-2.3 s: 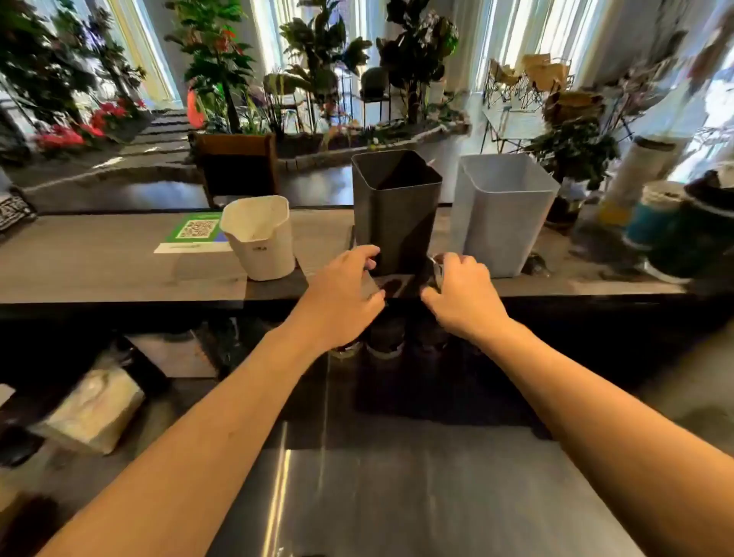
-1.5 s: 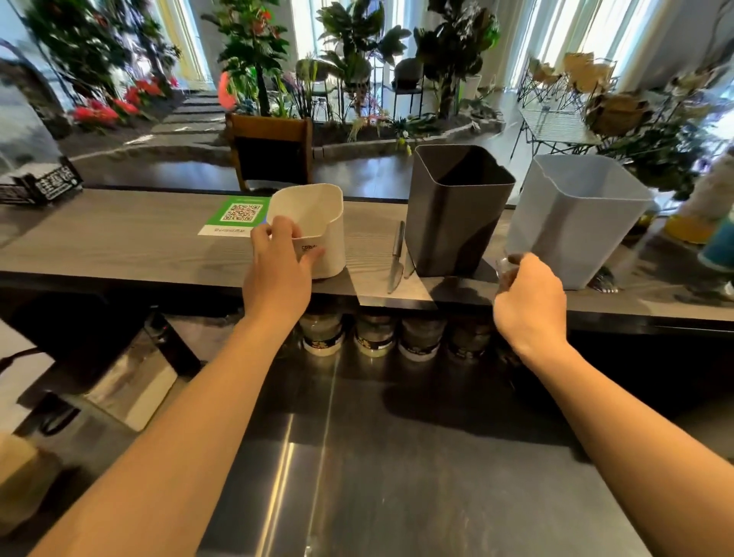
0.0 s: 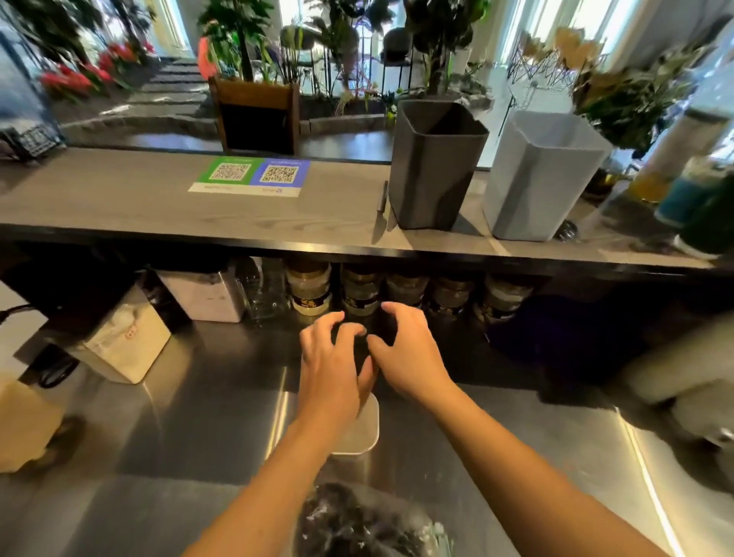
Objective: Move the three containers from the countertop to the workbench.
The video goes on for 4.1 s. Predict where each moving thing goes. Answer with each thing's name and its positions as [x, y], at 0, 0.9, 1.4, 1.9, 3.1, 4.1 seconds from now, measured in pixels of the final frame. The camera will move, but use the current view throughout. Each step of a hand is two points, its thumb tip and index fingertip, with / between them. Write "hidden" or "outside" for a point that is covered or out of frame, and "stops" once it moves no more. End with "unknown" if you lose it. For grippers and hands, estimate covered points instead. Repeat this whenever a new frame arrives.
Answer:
small white container: [353, 423] [340, 409] stops
tall dark grey container: [434, 164] [425, 149] [420, 151] [395, 155] [450, 385] [443, 423]
loose black plastic knives: [382, 207] [383, 195] [346, 161] [363, 102] hidden hidden
left hand: [369, 360]/[361, 330] [365, 212]/[368, 197] [329, 188]/[327, 191] [321, 102]/[334, 101] [446, 430]/[450, 423] [565, 194]/[563, 128]
right hand: [370, 333]/[384, 296] [398, 169]/[485, 143] [396, 155]/[465, 124] [383, 168]/[430, 122] [429, 449]/[474, 365] [585, 251]/[603, 214]

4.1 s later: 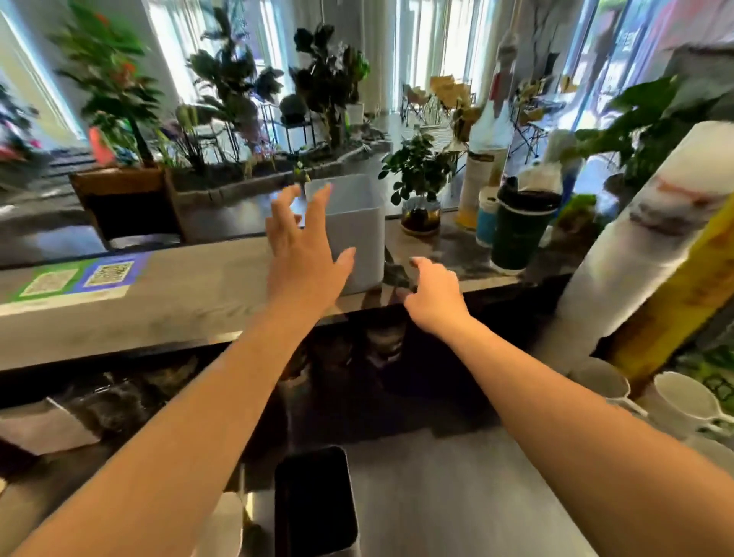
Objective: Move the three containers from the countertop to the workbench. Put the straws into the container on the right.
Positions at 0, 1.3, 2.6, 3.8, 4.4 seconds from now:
tall light blue-grey container: [350, 233] [415, 441] [425, 469] stops
left hand: [350, 255]/[326, 199] [387, 473]/[384, 449] outside outside outside
right hand: [404, 294]/[414, 256] [420, 432]/[448, 392] outside outside outside

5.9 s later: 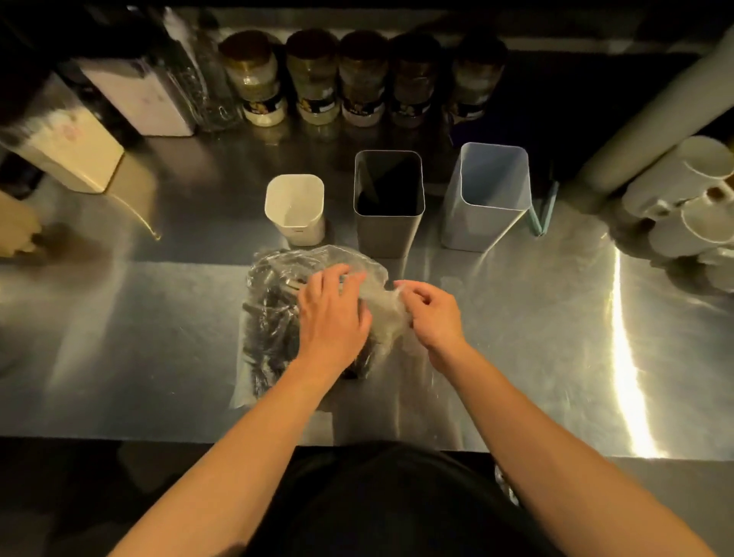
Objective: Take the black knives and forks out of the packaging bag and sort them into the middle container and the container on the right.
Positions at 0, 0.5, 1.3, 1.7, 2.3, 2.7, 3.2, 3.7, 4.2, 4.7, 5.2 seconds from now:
clear plastic bag of black cutlery: [315, 322] [312, 331] [307, 334] [322, 331] [329, 319] [314, 318] [323, 316] [333, 315] [334, 322] [340, 325] [349, 327]
bundle of black plastic knives and forks: hidden hidden hidden hidden hidden hidden hidden [407, 308] [476, 284] [525, 283] [500, 285]
left hand: [365, 309]/[361, 280] [378, 295]/[383, 292] [372, 271]/[379, 254] [384, 317]/[371, 265] [268, 331]/[268, 314] [291, 313]/[280, 289] [307, 318]/[288, 280] [306, 304]/[277, 271] [384, 306]/[366, 275] [378, 312]/[359, 287] [460, 215]/[471, 227]
right hand: [403, 292]/[392, 286] [402, 328]/[390, 322] [396, 347]/[380, 339] [394, 317]/[411, 277] [303, 316]/[314, 285] [315, 297]/[328, 296] [330, 299]/[335, 286] [386, 301]/[387, 295] [478, 300]/[479, 295] [512, 302]/[507, 294] [483, 314]/[489, 302]

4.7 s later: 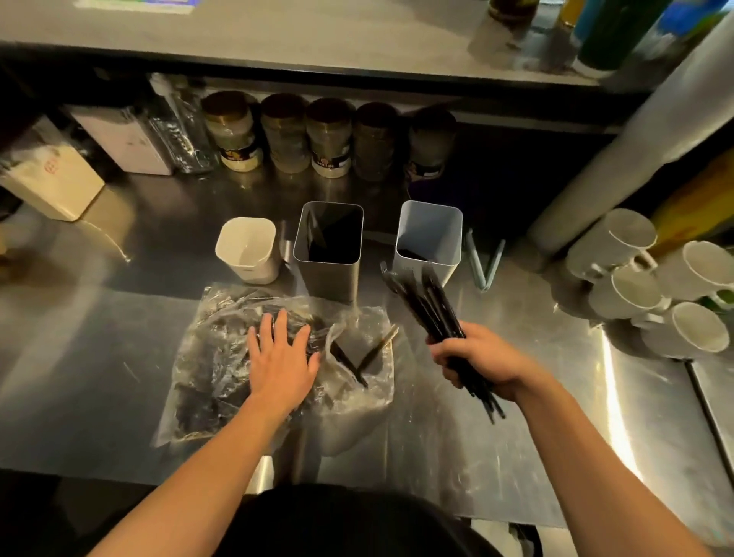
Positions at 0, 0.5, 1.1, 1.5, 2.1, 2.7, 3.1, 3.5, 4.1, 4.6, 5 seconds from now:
bundle of black plastic knives and forks: [444, 335] [412, 337] [431, 318] [452, 325] [478, 311] [464, 307] [421, 290] [399, 289] [385, 289] [388, 288] [405, 285]
few black plastic forks: hidden hidden [393, 252] [408, 196] [437, 248] hidden hidden hidden hidden hidden hidden
black plastic knife: hidden hidden hidden hidden hidden [436, 269] [303, 199] hidden hidden hidden hidden
pair of black plastic knives: hidden hidden hidden hidden hidden hidden hidden hidden [338, 268] [342, 267] [319, 233]
left hand: [315, 354]/[301, 328] [377, 268]/[389, 279] [385, 232]/[404, 245] [386, 161]/[398, 170] [441, 200]/[437, 198] [433, 251]/[444, 244] [291, 174]/[292, 165] [369, 222]/[364, 232] [347, 247]/[350, 245] [349, 252]/[351, 243] [325, 221]/[322, 216]
right hand: [429, 353]/[429, 345] [396, 363]/[403, 353] [417, 349]/[425, 323] [437, 349]/[445, 324] [453, 322]/[458, 310] [439, 314]/[442, 306] [395, 297]/[397, 294] [369, 294]/[363, 286] [355, 291]/[349, 284] [359, 291]/[360, 284] [377, 285]/[375, 287]

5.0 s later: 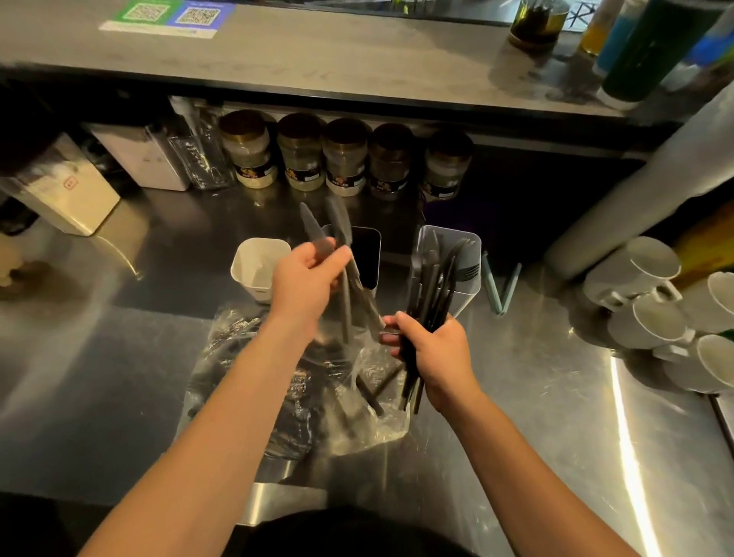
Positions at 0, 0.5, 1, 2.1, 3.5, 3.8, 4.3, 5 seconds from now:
bundle of black plastic knives and forks: [427, 316] [430, 313] [452, 326] [504, 322] [447, 312] [452, 313] [472, 343] [502, 341]
left hand: [346, 250]/[344, 244] [348, 240]/[334, 225] [419, 233]/[425, 237] [491, 232]/[486, 223] [364, 212]/[350, 193] [453, 240]/[461, 250] [433, 197]/[455, 204] [458, 248]/[444, 208]
right hand: [398, 316]/[395, 317] [403, 318]/[398, 325] [424, 322]/[410, 329] [475, 318]/[475, 324] [419, 309]/[418, 319] [424, 313]/[432, 319] [453, 328]/[459, 335] [476, 319]/[481, 329]

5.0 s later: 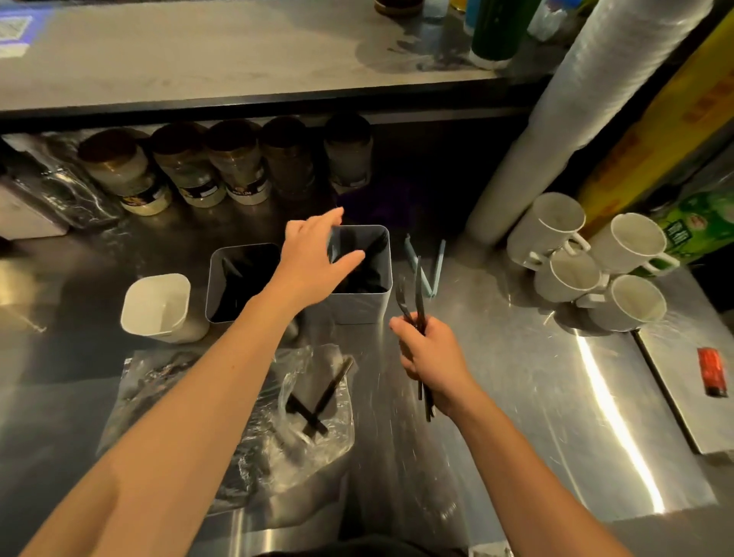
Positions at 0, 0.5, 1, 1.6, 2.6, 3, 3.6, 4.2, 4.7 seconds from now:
clear plastic bag of black cutlery: [235, 427] [235, 427] [235, 427] [235, 427] [207, 427] [165, 449] [202, 427] [203, 429] [221, 428]
bundle of black plastic knives and forks: [420, 339] [372, 351] [396, 353] [237, 280] hidden hidden hidden hidden hidden
black plastic fork: hidden [348, 300] [339, 221] hidden hidden hidden hidden hidden hidden
left hand: [359, 249]/[339, 208] [351, 306]/[367, 305] [325, 202]/[333, 185] [217, 242]/[203, 230] [275, 433]/[273, 437] [220, 453]/[215, 435] [167, 453]/[146, 422] [135, 448]/[119, 420] [170, 441]/[148, 409]
right hand: [390, 322]/[397, 331] [359, 326]/[341, 343] [389, 326]/[365, 337] [263, 304]/[273, 288] [272, 440]/[257, 441] unknown

